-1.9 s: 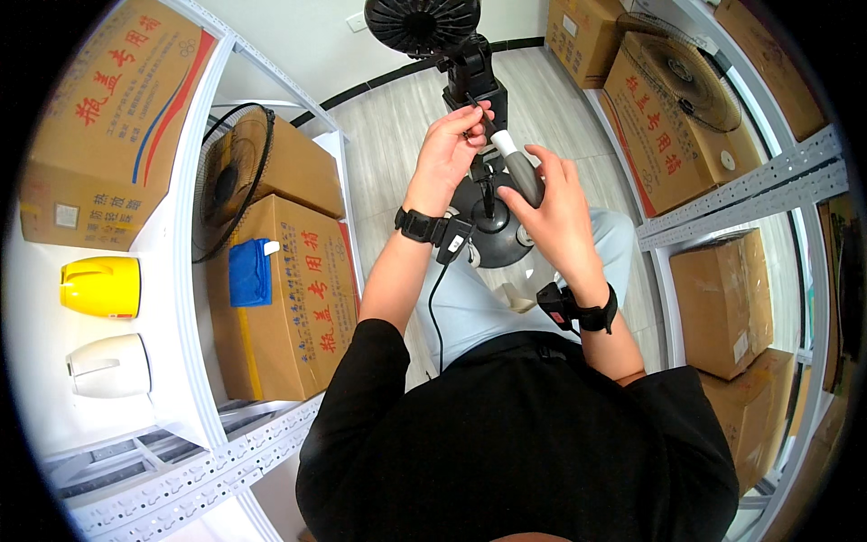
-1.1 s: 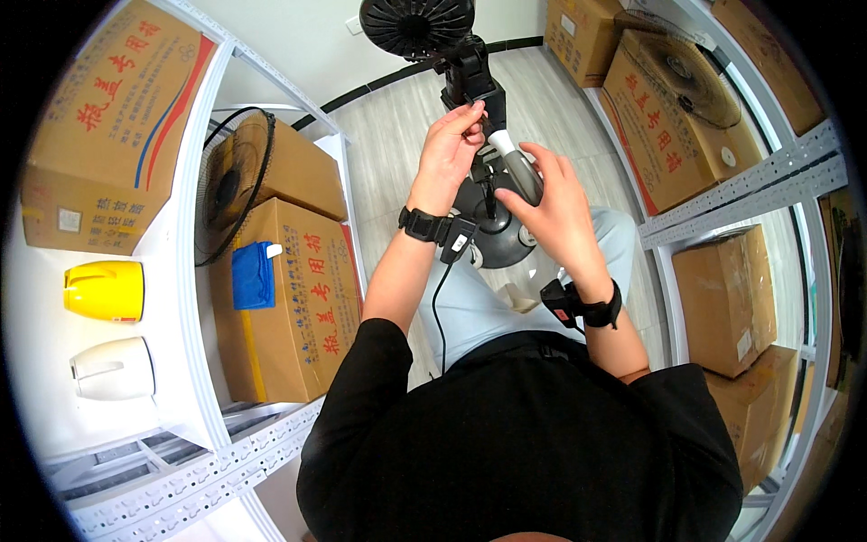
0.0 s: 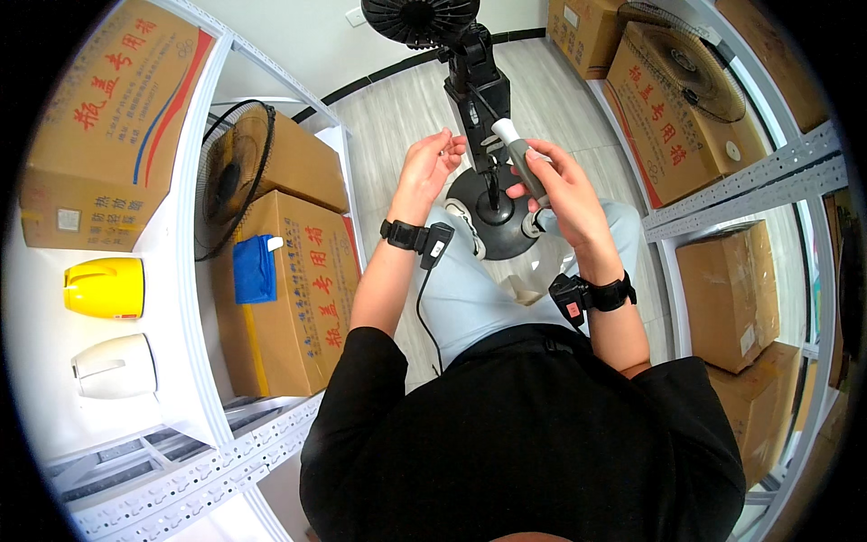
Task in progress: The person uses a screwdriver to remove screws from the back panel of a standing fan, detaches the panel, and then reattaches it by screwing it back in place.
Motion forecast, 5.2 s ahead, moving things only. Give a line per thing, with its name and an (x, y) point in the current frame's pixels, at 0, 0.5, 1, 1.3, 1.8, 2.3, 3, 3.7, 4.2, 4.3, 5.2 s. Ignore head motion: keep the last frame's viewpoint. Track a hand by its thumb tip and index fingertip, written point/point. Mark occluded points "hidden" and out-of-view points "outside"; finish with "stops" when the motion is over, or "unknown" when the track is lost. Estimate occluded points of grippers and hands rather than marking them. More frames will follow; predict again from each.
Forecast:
gray and white screwdriver: (515, 146) (521, 154) (532, 213) (536, 217) (529, 227) (519, 217) (519, 214) (507, 205) stops
left hand: (445, 130)/(453, 135) (450, 139)/(461, 140) (468, 159)/(475, 154) (475, 170)/(481, 163) (478, 177)/(484, 172) (478, 163)/(485, 161) (477, 159)/(486, 158) (478, 165)/(490, 160) stops
right hand: (522, 156)/(520, 145) (518, 177)/(528, 153) (536, 231)/(537, 211) (539, 234)/(540, 215) (532, 244)/(532, 224) (523, 234)/(524, 216) (522, 227)/(523, 214) (522, 211)/(511, 208) (504, 220)/(513, 210) stops

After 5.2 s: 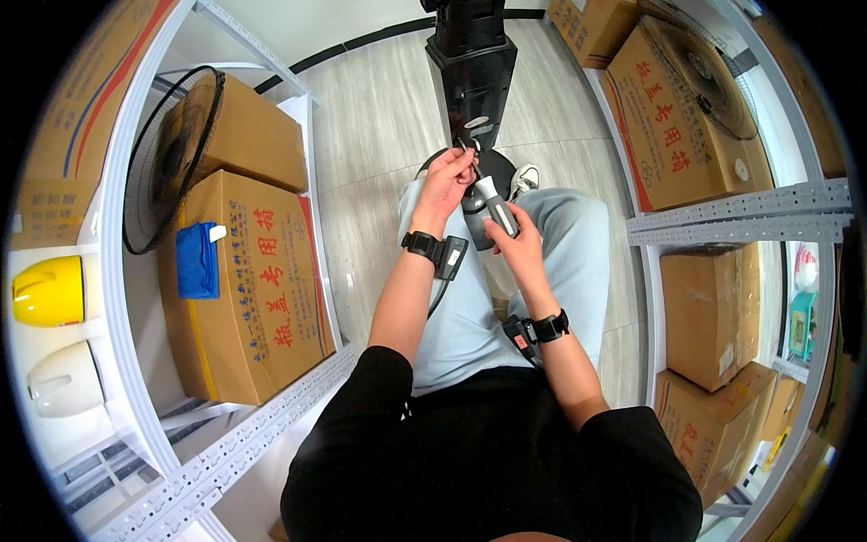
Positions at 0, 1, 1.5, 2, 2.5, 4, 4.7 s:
right hand: (487, 219)/(499, 204) (491, 214)/(496, 201) (494, 214)/(500, 202) (496, 212)/(499, 200) (494, 212)/(503, 200) (498, 210)/(501, 202) (503, 207)/(496, 203)

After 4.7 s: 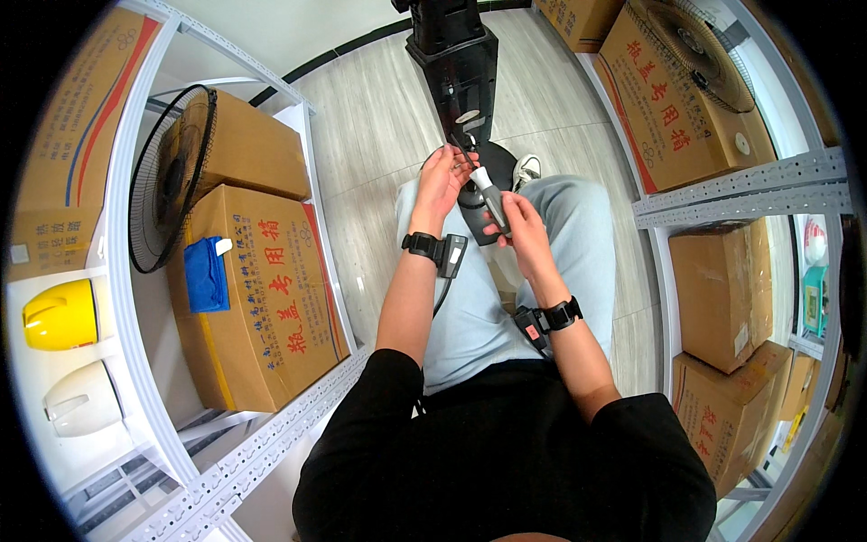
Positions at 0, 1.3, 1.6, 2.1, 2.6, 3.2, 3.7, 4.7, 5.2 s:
gray and white screwdriver: (486, 187) (523, 208) (530, 210) (541, 201) (532, 190) (525, 179) stops
left hand: (444, 144)/(457, 150) (467, 143)/(476, 150) (476, 142)/(483, 149) (487, 131)/(495, 131) (479, 129)/(489, 124) (485, 133)/(494, 125) (492, 136)/(499, 129) (494, 140)/(506, 137) (466, 140)/(474, 142)
right hand: (502, 199)/(496, 196) (528, 229)/(533, 214) (534, 231)/(541, 214) (542, 221)/(552, 203) (535, 210)/(542, 194) (530, 193)/(532, 185) (536, 189)/(534, 181) (540, 189)/(537, 183) (531, 190)/(534, 182)

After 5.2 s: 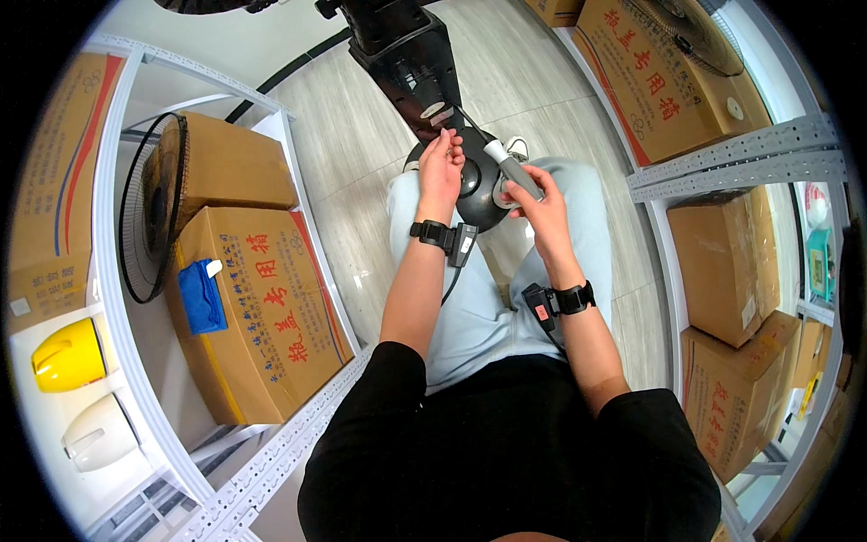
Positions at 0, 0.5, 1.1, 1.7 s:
left hand: (443, 131)/(452, 132) (442, 132)/(452, 133) (455, 147)/(457, 136) (450, 136)/(460, 139)

